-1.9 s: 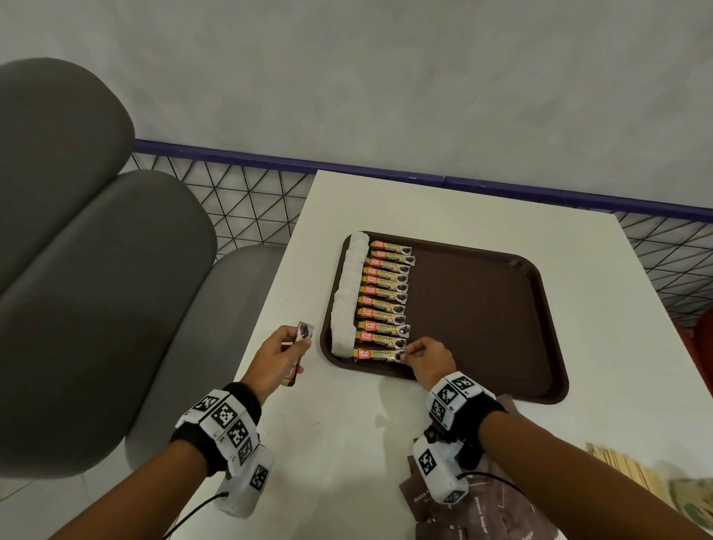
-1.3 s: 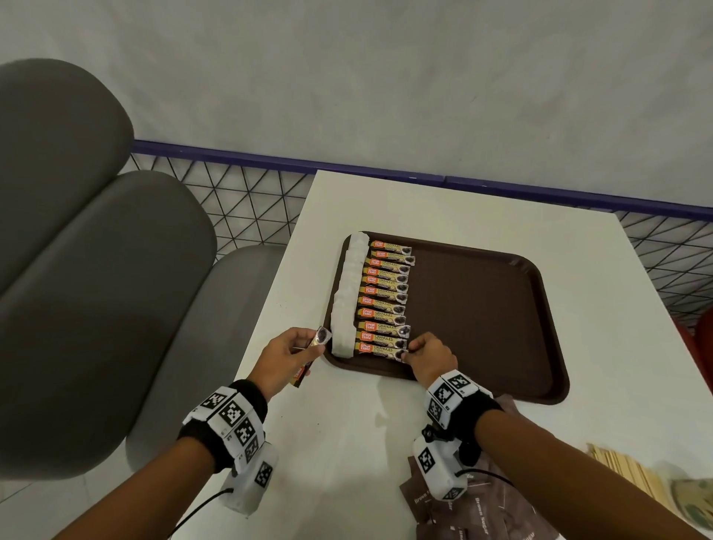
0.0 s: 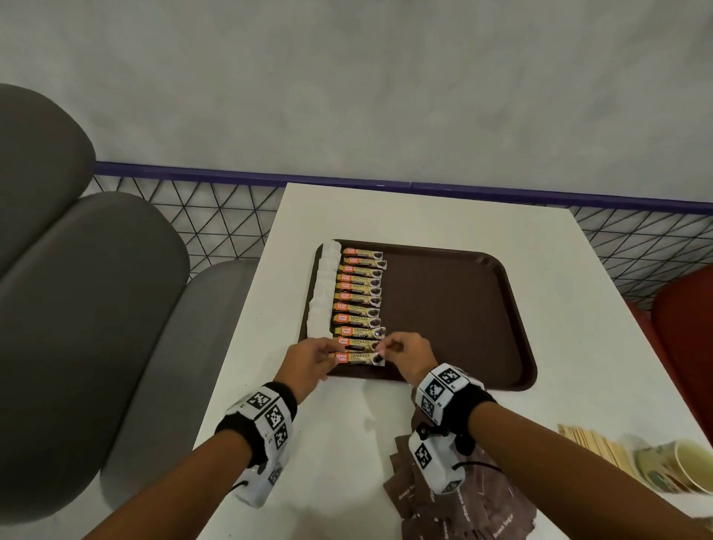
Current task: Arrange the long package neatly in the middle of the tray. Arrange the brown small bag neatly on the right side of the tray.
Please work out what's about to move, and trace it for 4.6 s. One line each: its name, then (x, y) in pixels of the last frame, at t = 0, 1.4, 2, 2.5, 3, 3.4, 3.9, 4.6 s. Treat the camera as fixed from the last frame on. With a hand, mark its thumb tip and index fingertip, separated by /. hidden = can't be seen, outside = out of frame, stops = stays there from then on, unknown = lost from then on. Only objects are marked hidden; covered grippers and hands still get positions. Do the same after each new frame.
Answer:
pile of brown sugar sachets: (462, 495) (462, 495) (442, 477) (417, 480) (422, 472) (416, 460) stops
bunch of brown sugar sachets: hidden (449, 410) (445, 416) (433, 422) (432, 411) (456, 386) (418, 367) (403, 362)
left hand: (335, 356)/(343, 344) (394, 424)/(399, 397) (416, 420)/(407, 387) (417, 432)/(421, 411) (399, 454)/(405, 422) (396, 368)/(396, 359) (420, 341)/(433, 347) (409, 356)/(414, 343)
right hand: (381, 351)/(377, 349) (494, 393)/(504, 397) (460, 429)/(488, 392) (431, 437)/(436, 406) (442, 430)/(445, 404) (456, 390)/(455, 368) (409, 354)/(414, 341) (398, 337)/(389, 340)

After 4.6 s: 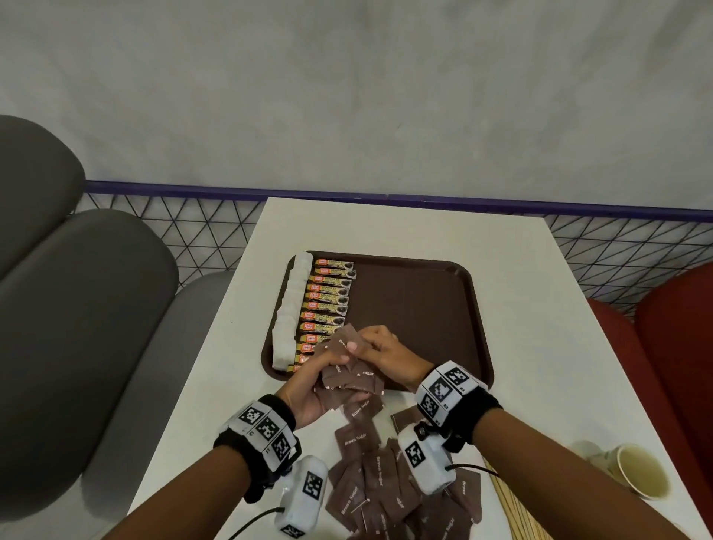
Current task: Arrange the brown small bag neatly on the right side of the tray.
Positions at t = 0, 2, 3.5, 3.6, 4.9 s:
bunch of brown sugar sachets: (346, 367) (290, 316) (284, 312) (280, 309) (277, 298)
brown sugar sachet: hidden hidden (369, 276) (377, 269) (365, 261)
left hand: (350, 362)/(361, 349) (292, 318)/(303, 312) (298, 314)/(298, 301) (292, 311)/(294, 298) (291, 304)/(291, 290)
right hand: (347, 344)/(342, 347) (374, 264)/(389, 259) (381, 281)/(380, 274) (388, 274)/(384, 267) (376, 260)/(384, 252)

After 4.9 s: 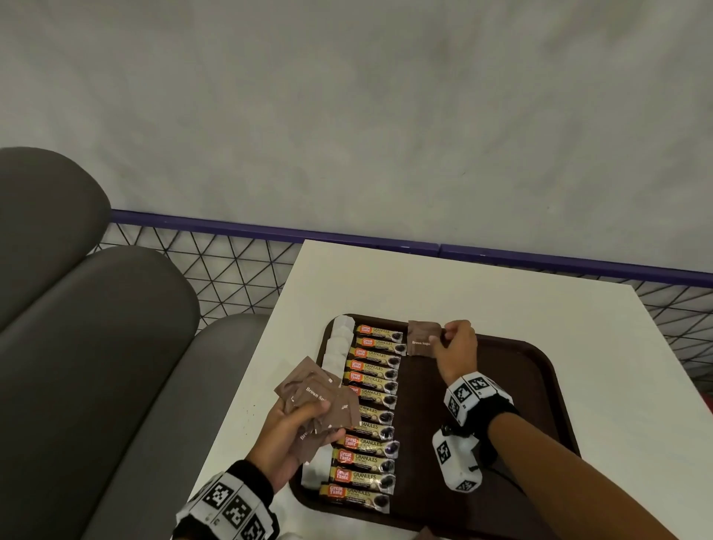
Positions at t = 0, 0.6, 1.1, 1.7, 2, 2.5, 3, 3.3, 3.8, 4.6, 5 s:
bunch of brown sugar sachets: (316, 404) (342, 419) (343, 413) (317, 404) (315, 403) (316, 405) (329, 411) (326, 416) (318, 423) (310, 413) (314, 412)
brown sugar sachet: hidden (357, 404) (411, 360) (423, 351) (421, 349) (421, 349) (424, 355) (424, 355) (424, 355) hidden hidden
brown sugar sachet: hidden hidden (367, 422) (341, 408) (338, 406) (342, 409) (359, 416) (361, 420) (426, 379) (420, 356) (420, 355)
left hand: (333, 409)/(333, 385) (346, 394)/(360, 389) (363, 421)/(358, 395) (331, 408)/(335, 388) (328, 408)/(332, 388) (329, 411)/(331, 388) (343, 418)/(337, 391) (347, 420)/(342, 398) (331, 421)/(339, 398) (321, 415)/(331, 394) (330, 417)/(332, 393)
right hand: (433, 337)/(445, 328) (353, 411)/(368, 394) (413, 369)/(415, 364) (428, 355)/(431, 351) (423, 353)/(433, 350) (429, 350)/(447, 340) (400, 385)/(393, 382) (366, 413)/(363, 402) (432, 385)/(432, 379) (426, 359)/(432, 358) (425, 357)/(434, 357)

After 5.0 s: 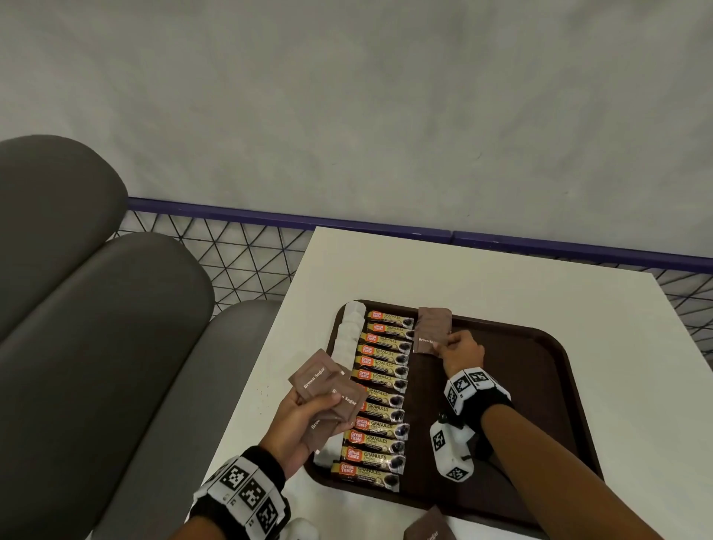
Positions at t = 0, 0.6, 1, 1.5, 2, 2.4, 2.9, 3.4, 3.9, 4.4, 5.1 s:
bunch of brown sugar sachets: (326, 393) (337, 394) (340, 401) (334, 395) (329, 392) (334, 389) (348, 395) (337, 404) (336, 400) (328, 394) (345, 400)
brown sugar sachet: (345, 397) (358, 396) (375, 390) (439, 346) (429, 349) (429, 349) (436, 353) (436, 353) hidden hidden hidden
brown sugar sachet: hidden hidden hidden hidden hidden (355, 386) (369, 391) (415, 371) (429, 360) (427, 356) (433, 359)
brown sugar sachet: hidden hidden hidden hidden hidden hidden hidden (348, 387) (349, 384) (343, 380) (364, 388)
left hand: (342, 399)/(344, 375) (353, 395)/(352, 372) (341, 380)/(356, 374) (347, 395)/(345, 375) (339, 397)/(337, 375) (346, 395)/(342, 372) (362, 399)/(355, 373) (350, 396)/(349, 379) (350, 397)/(346, 375) (338, 396)/(337, 372) (355, 399)/(350, 373)
right hand: (436, 343)/(446, 343) (377, 375)/(382, 380) (379, 394)/(388, 390) (447, 352)/(449, 347) (434, 354)/(442, 353) (434, 350)/(455, 341) (383, 367)/(388, 362) (421, 371)/(423, 371) (436, 361)/(441, 360) (438, 355)/(443, 355) (418, 352)/(430, 344)

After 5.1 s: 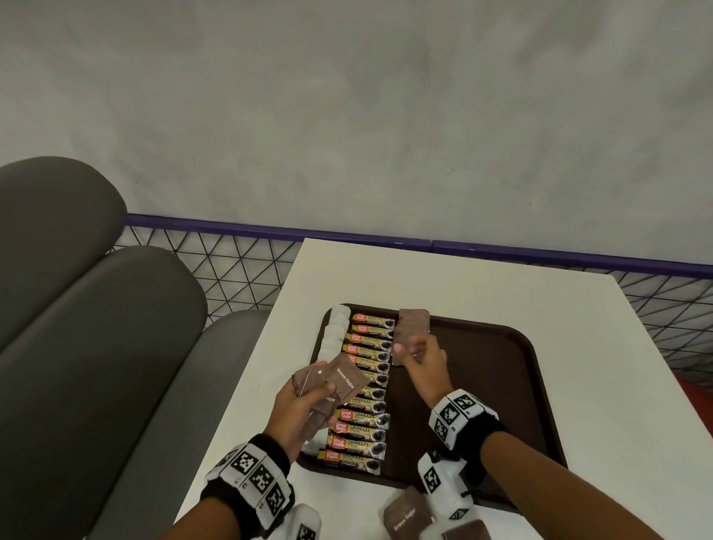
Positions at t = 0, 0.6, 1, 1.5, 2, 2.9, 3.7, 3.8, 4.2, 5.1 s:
bunch of brown sugar sachets: (329, 389) (334, 403) (325, 396) (323, 392) (329, 390) (330, 407) (325, 398) (325, 395) (335, 389) (329, 396)
brown sugar sachet: (345, 377) (394, 364) (417, 357) (407, 360) (407, 361) hidden hidden hidden hidden hidden
brown sugar sachet: hidden hidden (333, 381) (335, 377) (346, 379) (410, 367) (407, 373) (407, 372) (406, 371) hidden
brown sugar sachet: hidden hidden hidden hidden hidden hidden hidden (332, 386) (345, 378) (401, 373)
left hand: (337, 387)/(333, 365) (350, 408)/(354, 380) (337, 390)/(339, 373) (331, 388)/(338, 371) (335, 384)/(337, 370) (342, 405)/(350, 389) (334, 394)/(339, 377) (336, 392)/(340, 377) (345, 386)/(344, 372) (339, 402)/(348, 387)
right hand: (395, 347)/(407, 340) (400, 374)/(403, 370) (426, 367)/(430, 360) (417, 364)/(421, 362) (421, 359)/(433, 346) (416, 372)/(419, 371) (411, 374)/(421, 374) (411, 374)/(422, 373) (412, 364)/(429, 365) (410, 372)/(413, 371)

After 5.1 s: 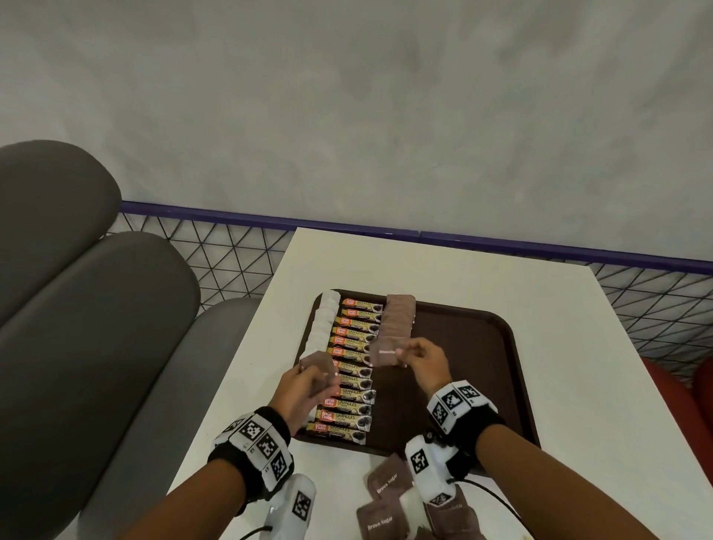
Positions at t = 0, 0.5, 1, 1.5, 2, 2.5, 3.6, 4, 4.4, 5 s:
bunch of brown sugar sachets: (319, 371) (306, 359) (310, 360) (320, 362) hidden hidden hidden hidden hidden hidden
brown sugar sachet: hidden (313, 356) (319, 357) (331, 360) (358, 356) (401, 365) (388, 364) hidden hidden hidden
brown sugar sachet: hidden hidden hidden (303, 364) (314, 370) (302, 372) (324, 371) (340, 372) (352, 380) (390, 372)
left hand: (327, 376)/(336, 363) (314, 364)/(315, 356) (314, 363)/(318, 355) (325, 366)/(323, 357) (317, 363)/(319, 360) (303, 369)/(309, 365) (320, 373)/(320, 370) (334, 370)/(334, 363) (341, 375)/(341, 372) (327, 379)/(330, 373)
right hand: (396, 351)/(398, 350) (400, 361)/(405, 359) (401, 359)/(408, 357) (359, 344)/(364, 336) (367, 357)/(367, 353) (410, 366)/(411, 366) (385, 357)/(389, 348) (352, 368)/(352, 363) (361, 382)/(362, 376) (401, 370)/(406, 372)

